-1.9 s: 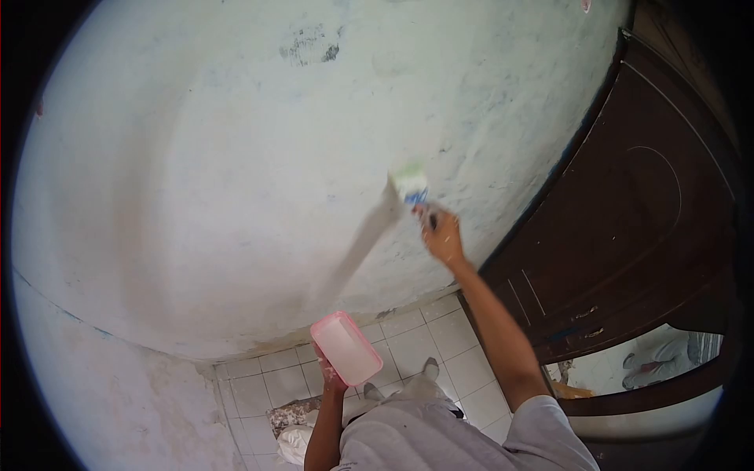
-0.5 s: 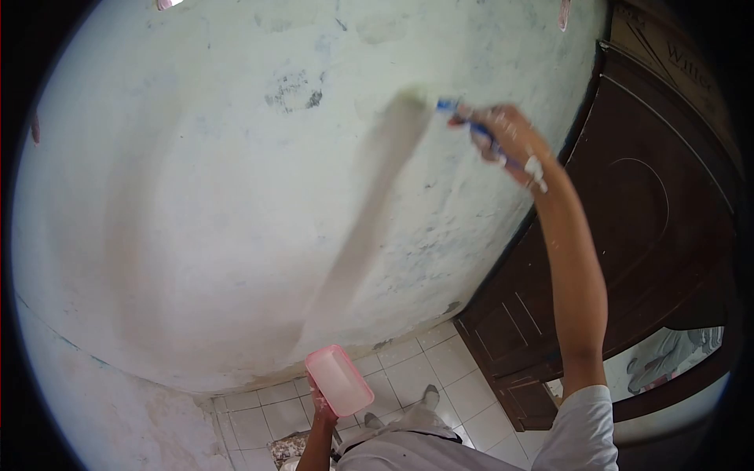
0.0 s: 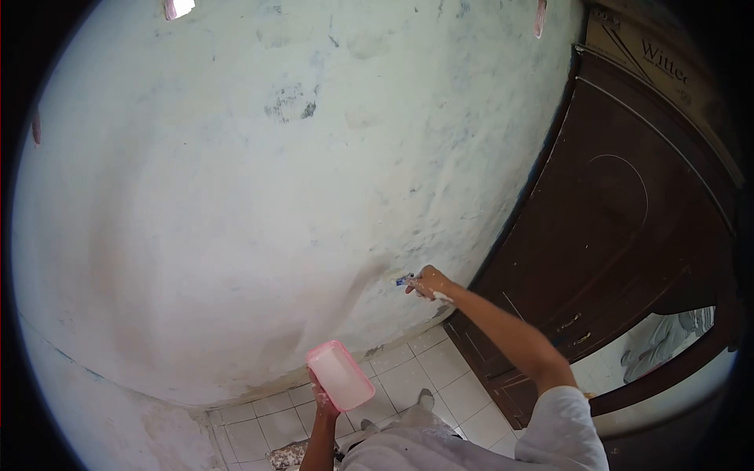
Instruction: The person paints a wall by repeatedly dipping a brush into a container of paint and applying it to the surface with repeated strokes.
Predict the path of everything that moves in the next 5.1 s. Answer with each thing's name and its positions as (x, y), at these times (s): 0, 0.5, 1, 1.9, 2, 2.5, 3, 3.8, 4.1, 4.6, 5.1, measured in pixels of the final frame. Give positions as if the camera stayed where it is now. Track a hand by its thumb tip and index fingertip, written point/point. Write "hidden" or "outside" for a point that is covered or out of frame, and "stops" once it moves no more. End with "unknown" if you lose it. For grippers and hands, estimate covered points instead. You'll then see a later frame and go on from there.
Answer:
blue-handled paintbrush: (402, 281) (451, 26) (421, 243) (420, 164) (439, 59) (411, 181) outside outside (380, 183) (426, 19) (387, 307)
right hand: (404, 278)/(408, 291) (464, 34)/(457, 50) (426, 248)/(435, 255) (430, 173)/(436, 158) (445, 74)/(448, 56) (423, 196)/(419, 182) outside outside (395, 202)/(386, 184) (433, 44)/(440, 32) (392, 314)/(391, 305)

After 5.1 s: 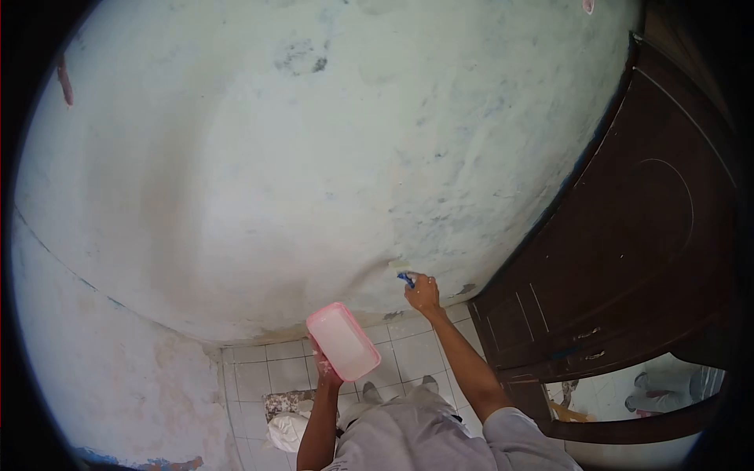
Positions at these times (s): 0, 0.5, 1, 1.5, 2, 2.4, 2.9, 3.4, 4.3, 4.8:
blue-handled paintbrush: (404, 277) (414, 232) (404, 280) (396, 295) (393, 252) (381, 305) (361, 333) (355, 345) (422, 325) (468, 319)
pink rectangular paint container: (343, 341) (350, 333) (355, 335) (342, 329) (322, 324) (329, 327) (349, 343) (357, 348) (405, 330) (438, 326)
left hand: (308, 339)/(331, 327) (325, 335)/(337, 316) (330, 342)/(340, 324) (314, 333)/(328, 317) (302, 315)/(319, 300) (314, 315)/(340, 306) (328, 322)/(353, 328) (333, 323)/(358, 324) (382, 306)/(406, 308) (411, 304)/(434, 302)
right hand: (407, 286)/(409, 275) (415, 244)/(416, 228) (406, 287)/(404, 292) (393, 296)/(395, 303) (394, 257)/(392, 279) (377, 313)/(382, 323) (371, 341)/(369, 327) (374, 354)/(361, 341) (443, 331)/(430, 321) (485, 323)/(479, 316)

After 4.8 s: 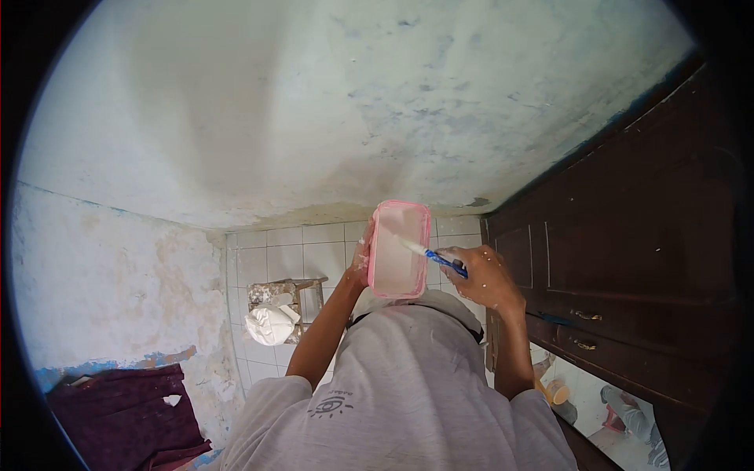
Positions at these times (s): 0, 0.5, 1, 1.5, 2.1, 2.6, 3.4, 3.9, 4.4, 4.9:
blue-handled paintbrush: (430, 254) (439, 267) (442, 260) (405, 248) (380, 189) (376, 159) (372, 145) (386, 183) (384, 186) (371, 171)
pink rectangular paint container: (399, 250) (423, 263) (408, 262) (367, 256) (288, 246) (275, 231) (272, 236) (279, 243) (310, 277) (304, 281)
left hand: (369, 215)/(405, 218) (393, 232)/(425, 236) (379, 233)/(413, 229) (332, 255)/(352, 249) (255, 245)/(278, 233) (243, 227)/(267, 218) (240, 228)/(266, 222) (244, 240)/(269, 228) (280, 272)/(301, 261) (275, 274)/(295, 259)
right hand: (451, 267)/(448, 255) (452, 279)/(454, 271) (456, 270)/(459, 263) (417, 256)/(415, 270) (379, 191)/(376, 206) (373, 165)/(370, 181) (369, 152)/(369, 170) (383, 188)/(385, 202) (381, 196)/(386, 200) (368, 182)/(371, 189)

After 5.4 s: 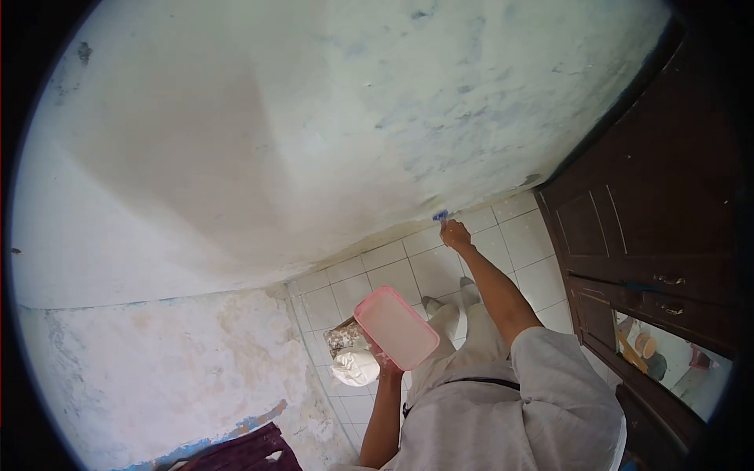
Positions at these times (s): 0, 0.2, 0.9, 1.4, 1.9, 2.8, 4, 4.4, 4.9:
blue-handled paintbrush: (441, 215) (437, 203) (446, 214) (387, 69) (439, 201) (424, 182) (408, 164) (369, 124) (423, 202)
pink rectangular paint container: (396, 329) (398, 328) (376, 337) (368, 300) (364, 295) (348, 305) (367, 310) (366, 306) (364, 300)
left hand: (363, 331)/(382, 314) (365, 330)/(384, 313) (350, 345)/(378, 308) (327, 303)/(352, 281) (326, 296)/(348, 280) (316, 309)/(336, 291) (329, 313)/(351, 294) (328, 307)/(352, 288) (326, 302)/(351, 284)
right hand: (441, 218)/(447, 227) (437, 208)/(443, 222) (444, 217)/(448, 228) (403, 98)/(411, 154) (437, 201)/(441, 217) (420, 183)/(424, 206) (415, 189)/(406, 160) (379, 174)/(375, 121) (426, 212)/(428, 192)

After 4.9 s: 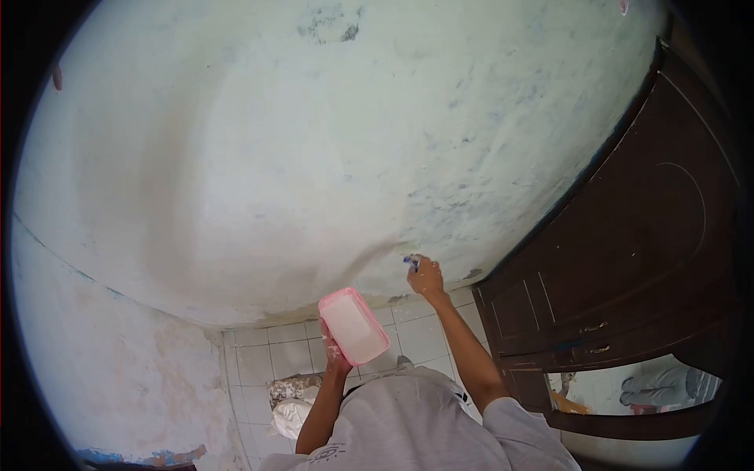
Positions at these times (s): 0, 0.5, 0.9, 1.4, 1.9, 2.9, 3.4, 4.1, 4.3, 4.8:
blue-handled paintbrush: (411, 259) (424, 207) (430, 182) (424, 206) (460, 28) (469, 8) (427, 215) (434, 200) stops
pink rectangular paint container: (353, 326) (356, 324) (362, 325) (362, 324) (369, 324) (369, 328) (367, 328) (363, 336) (361, 335) (353, 332)
left hand: (320, 322)/(343, 313) (322, 319)/(345, 309) (329, 319)/(353, 308) (329, 318)/(353, 307) (334, 314)/(362, 304) (335, 316)/(365, 306) (330, 315)/(359, 304) (327, 327)/(352, 315) (325, 324)/(351, 313) (343, 320)/(369, 304)
right hand: (413, 266)/(415, 253) (423, 224)/(425, 202) (438, 191)/(444, 177) (423, 227)/(423, 203) (480, 52)/(479, 42) (473, 45)/(475, 19) (431, 227)/(436, 204) (435, 222)/(439, 197) (440, 220)/(443, 198) (439, 230)/(436, 197)

